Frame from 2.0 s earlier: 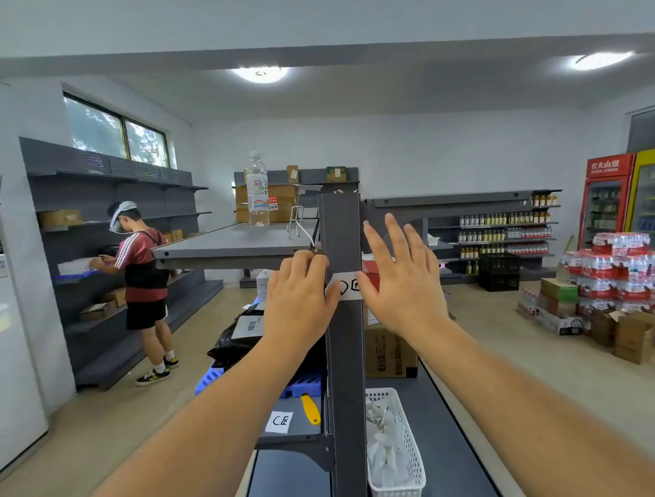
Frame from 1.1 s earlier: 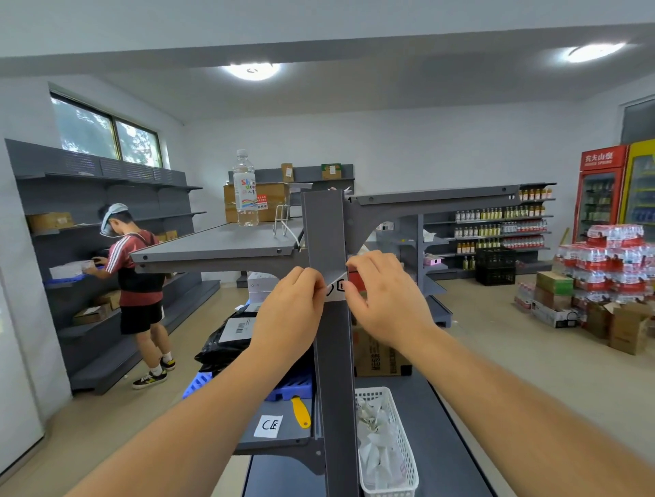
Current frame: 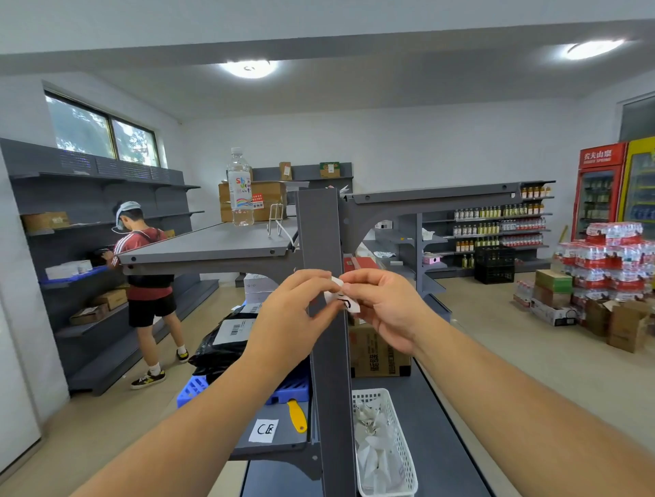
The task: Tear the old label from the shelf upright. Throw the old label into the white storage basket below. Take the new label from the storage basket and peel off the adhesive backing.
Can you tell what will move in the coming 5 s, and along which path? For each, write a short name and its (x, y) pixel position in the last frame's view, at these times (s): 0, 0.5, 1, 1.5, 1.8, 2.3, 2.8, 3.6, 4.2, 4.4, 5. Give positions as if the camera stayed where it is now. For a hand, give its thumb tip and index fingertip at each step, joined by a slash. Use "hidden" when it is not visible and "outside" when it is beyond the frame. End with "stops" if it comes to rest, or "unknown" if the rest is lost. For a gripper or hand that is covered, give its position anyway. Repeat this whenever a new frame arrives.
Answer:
white label marked D区: (343, 297) (344, 301) (361, 329) hidden hidden hidden hidden hidden hidden hidden hidden
white label marked C区: (263, 430) (263, 430) (263, 430) (263, 430) (263, 430) (268, 427) (272, 428) (318, 356) (341, 352) (331, 354) (331, 354)
left hand: (339, 302)/(338, 288) (334, 293)/(340, 294) (335, 317)/(350, 316) (260, 355)/(272, 342) (243, 364)/(255, 352) (273, 421)/(277, 411) (267, 441)/(269, 439) (305, 364)/(311, 357) (350, 370)/(346, 346) (331, 340)/(324, 321) (326, 337)/(333, 340)
right hand: (343, 288)/(336, 284) (347, 304)/(341, 295) (365, 332)/(367, 324) (381, 391)/(374, 389) (382, 394)/(371, 397) (384, 385)/(379, 394) (392, 388)/(384, 394) (371, 335)/(373, 353) (348, 338)/(346, 344) (346, 338)/(344, 344) (353, 339)/(350, 349)

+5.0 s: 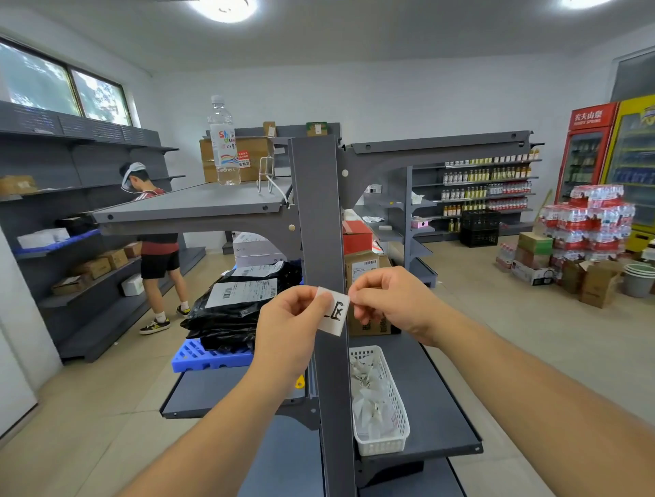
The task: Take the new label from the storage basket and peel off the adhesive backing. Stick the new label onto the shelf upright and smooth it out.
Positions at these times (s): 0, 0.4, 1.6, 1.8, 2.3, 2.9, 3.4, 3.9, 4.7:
white label marked C区: (332, 312) (330, 312) (338, 306) (331, 306) (306, 317) (290, 321) (300, 319) (322, 300) (324, 262)
translucent label backing paper: hidden hidden (351, 306) (368, 314) hidden hidden hidden hidden hidden
left hand: (325, 295)/(333, 298) (325, 296)/(332, 300) (320, 302)/(328, 304) (312, 302)/(322, 306) (284, 313)/(294, 318) (269, 316)/(278, 318) (278, 314)/(288, 318) (304, 296)/(314, 300) (315, 274)/(325, 275)
right hand: (353, 297)/(350, 306) (349, 298)/(346, 309) (365, 306)/(366, 316) (383, 314)/(381, 326) (386, 364)/(396, 367) (371, 365)/(381, 376) (373, 343)/(383, 359) (348, 295)/(352, 298) (328, 284)/(326, 283)

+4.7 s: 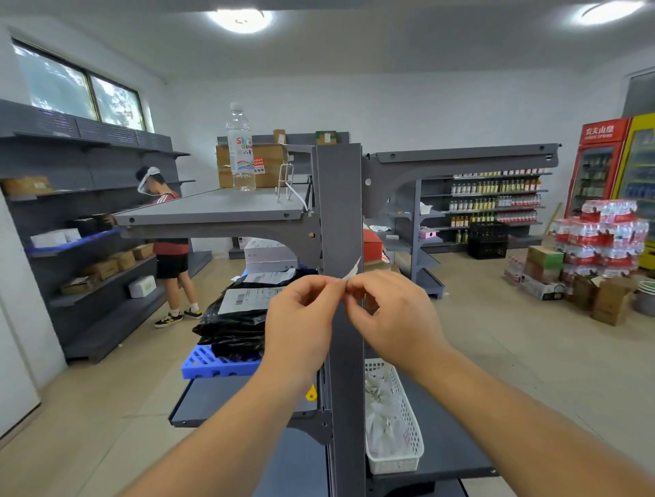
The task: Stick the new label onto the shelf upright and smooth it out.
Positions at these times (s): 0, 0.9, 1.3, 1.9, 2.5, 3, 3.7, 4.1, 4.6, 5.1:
white label marked C区: (351, 273) (347, 263) (339, 271) (341, 252) (339, 245) stops
left hand: (338, 284)/(349, 286) (329, 284)/(345, 275) (330, 270)/(338, 269) (328, 250)/(337, 253) (327, 241)/(327, 255) (329, 241)/(318, 259) (325, 223)/(321, 243) (338, 247)/(321, 262) (343, 252)/(321, 265) (322, 259)/(323, 267)
right hand: (350, 294)/(348, 293) (353, 276)/(355, 284) (358, 265)/(356, 274) (359, 245)/(358, 255) (359, 238)/(360, 252) (360, 237)/(367, 249) (362, 222)/(360, 229) (345, 251)/(363, 249) (347, 254)/(361, 250) (357, 257)/(360, 250)

